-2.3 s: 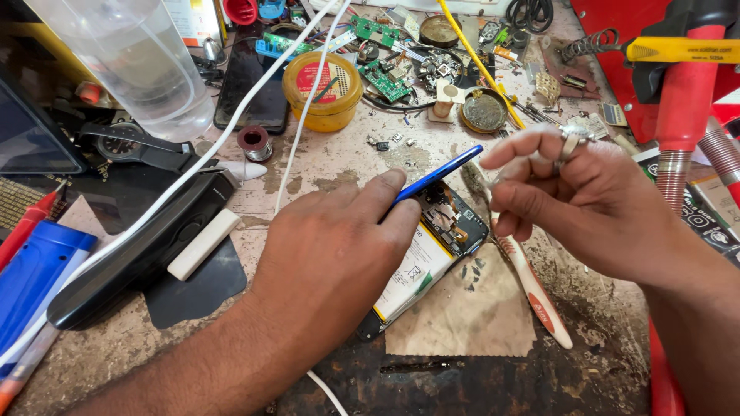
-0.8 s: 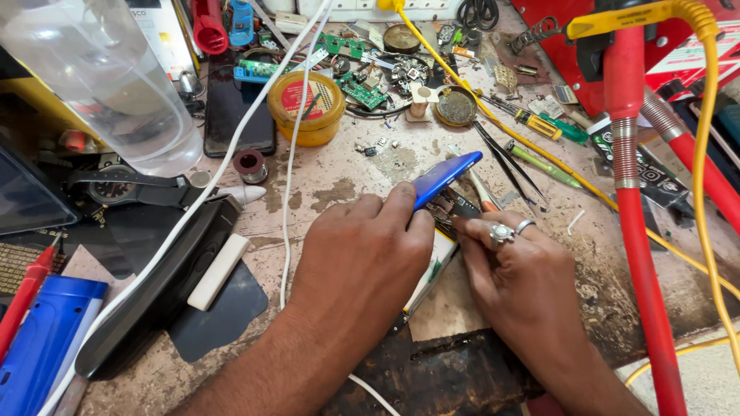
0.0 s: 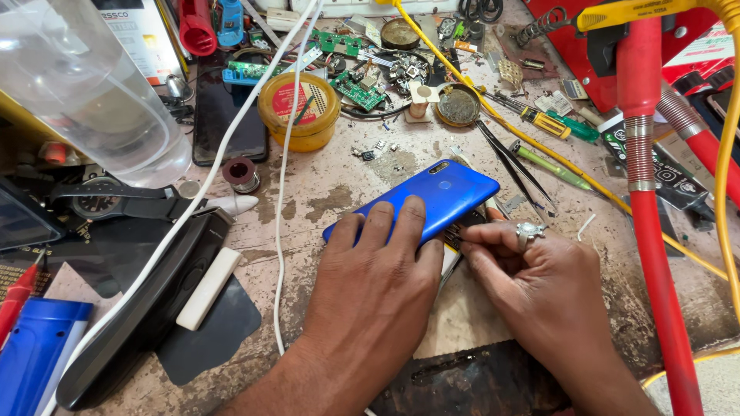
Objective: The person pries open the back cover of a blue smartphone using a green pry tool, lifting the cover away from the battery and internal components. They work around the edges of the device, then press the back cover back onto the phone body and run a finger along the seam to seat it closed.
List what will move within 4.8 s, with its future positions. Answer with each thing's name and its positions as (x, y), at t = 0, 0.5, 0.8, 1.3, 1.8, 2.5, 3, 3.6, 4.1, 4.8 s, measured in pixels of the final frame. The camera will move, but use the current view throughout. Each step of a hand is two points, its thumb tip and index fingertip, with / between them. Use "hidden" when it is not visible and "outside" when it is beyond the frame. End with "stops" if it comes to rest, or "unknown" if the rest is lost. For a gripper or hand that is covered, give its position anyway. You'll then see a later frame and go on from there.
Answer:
green precision screwdriver: (552, 166) (552, 166) (552, 166) (552, 166) (552, 166) (552, 166) (521, 149) (443, 106) (422, 108) (417, 112)
left hand: (417, 272)/(414, 253) (417, 277)/(418, 250) (417, 277)/(416, 250) (411, 278)/(416, 246) (404, 271)/(413, 230) (379, 251)/(389, 225) (417, 282)/(410, 276) (422, 281)/(410, 276) (421, 288)/(407, 282) (420, 285)/(408, 282)
right hand: (473, 250)/(476, 237) (469, 257)/(465, 241) (465, 263)/(460, 246) (460, 267)/(456, 249) (466, 271)/(449, 249) (496, 227)/(488, 204) (529, 158)/(531, 148) (441, 140)/(460, 66) (422, 142)/(437, 67) (417, 145)/(429, 75)

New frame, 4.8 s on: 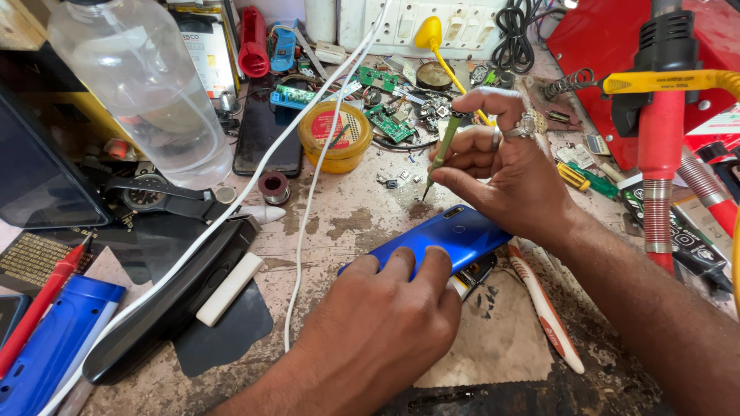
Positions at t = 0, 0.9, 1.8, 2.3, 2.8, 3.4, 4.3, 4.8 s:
blue phone back cover: (437, 239) (445, 211) (419, 204) (428, 196) (428, 196) (425, 200) stops
green precision screwdriver: (443, 148) (579, 116) (480, 170) (474, 183) (468, 188) (466, 192) (474, 195) (486, 191)
left hand: (426, 316)/(414, 311) (411, 260)/(417, 239) (426, 260)/(416, 243) (397, 232)/(408, 224) (409, 239)/(415, 219) (406, 241)/(406, 227) (413, 274)/(412, 238) (420, 263)/(407, 248)
right hand: (439, 178)/(458, 114) (553, 153)/(652, 62) (466, 207)/(524, 111) (457, 215)/(507, 145) (453, 221)/(504, 151) (450, 226)/(500, 151) (458, 231)/(507, 148) (465, 231)/(536, 149)

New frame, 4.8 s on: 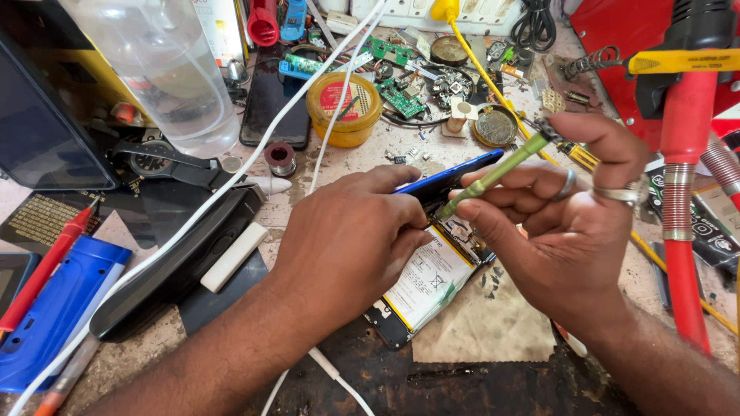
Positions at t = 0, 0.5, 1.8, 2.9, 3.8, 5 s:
blue phone back cover: (437, 184) (440, 180) (441, 180) (449, 176) (450, 177) (455, 199)
green precision screwdriver: (497, 171) (514, 169) (517, 172) (499, 185) (491, 188) (503, 215)
left hand: (425, 244)/(413, 228) (429, 237)/(420, 219) (430, 237)/(419, 217) (418, 220)/(430, 199) (417, 216)/(432, 202) (424, 253)/(425, 240)
right hand: (473, 213)/(551, 129) (488, 207)/(589, 129) (488, 208)/(589, 136) (492, 223)/(536, 146) (485, 222)/(514, 150) (494, 242)/(541, 200)

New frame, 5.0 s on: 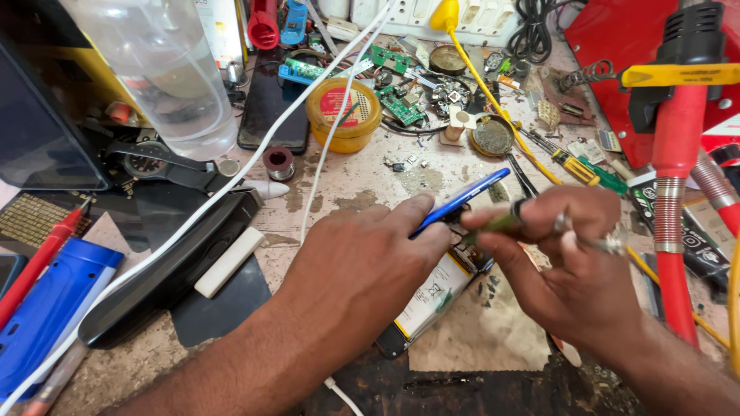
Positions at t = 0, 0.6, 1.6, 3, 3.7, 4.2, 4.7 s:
blue phone back cover: (451, 207) (458, 205) (461, 207) (446, 231) (454, 212) stops
green precision screwdriver: (497, 223) (512, 224) (497, 221) (477, 132) (574, 202) (545, 206) (544, 207)
left hand: (419, 259)/(420, 246) (426, 265)/(426, 249) (430, 272)/(428, 260) (445, 299)/(432, 279) (424, 276)/(422, 263) stops
right hand: (488, 249)/(535, 209) (483, 248)/(547, 203) (475, 239)/(516, 209) (468, 149)/(514, 98) (570, 212)/(634, 168) (535, 223)/(592, 169) (530, 226)/(589, 171)

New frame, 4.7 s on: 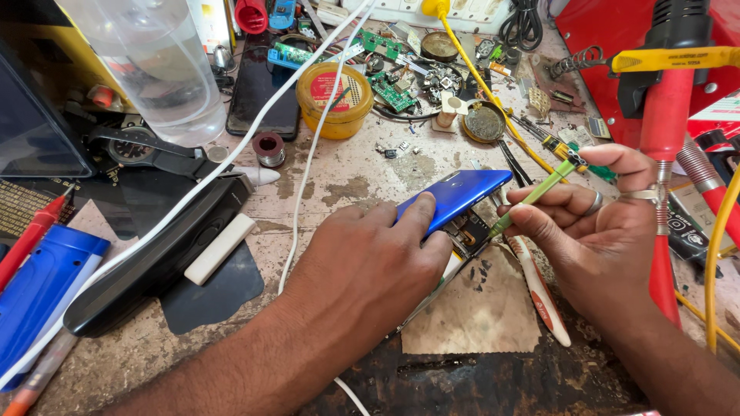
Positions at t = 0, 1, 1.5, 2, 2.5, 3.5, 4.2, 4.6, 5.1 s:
blue phone back cover: (449, 200) (442, 171) (443, 169) (465, 187) (455, 194) (448, 185) (444, 215) (431, 234) (428, 226)
green precision screwdriver: (535, 195) (532, 227) (520, 220) (537, 233) (525, 226) (532, 184) (549, 198) stops
left hand: (416, 264)/(415, 250) (393, 221)/(413, 198) (389, 208)/(419, 190) (400, 242)/(440, 185) (409, 245)/(416, 224) (383, 221)/(400, 202) (415, 262)/(416, 229) (433, 318)/(400, 183) (418, 297)/(390, 168)
right hand: (521, 214)/(579, 159) (503, 250)/(577, 194) (497, 251)/(567, 196) (496, 254)/(597, 225) (505, 250)/(566, 205) (523, 219)/(529, 207) (507, 223)/(518, 183) (489, 240)/(480, 192) (459, 297)/(453, 280)

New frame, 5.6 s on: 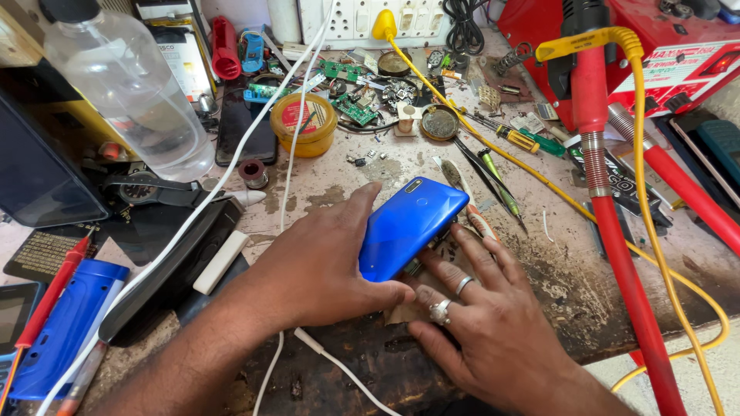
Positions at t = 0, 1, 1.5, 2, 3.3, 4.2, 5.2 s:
blue phone back cover: (407, 228) (409, 237) (404, 246) (404, 225) (425, 188) (424, 185) (437, 127)
opened smartphone body with battery: (423, 252) hidden hidden (403, 228) (412, 199) (417, 186) (415, 169)
left hand: (405, 298)/(371, 178) (421, 318)/(379, 186) (407, 256)/(357, 174) (388, 216)/(384, 189) (420, 218)/(399, 168) (430, 231)/(385, 112) (409, 215)/(408, 131)
right hand: (416, 328)/(408, 283) (456, 267)/(454, 232) (450, 295)/(449, 242) (437, 285)/(449, 227) (440, 269)/(431, 190) (429, 273)/(425, 189) (438, 161)/(427, 138)

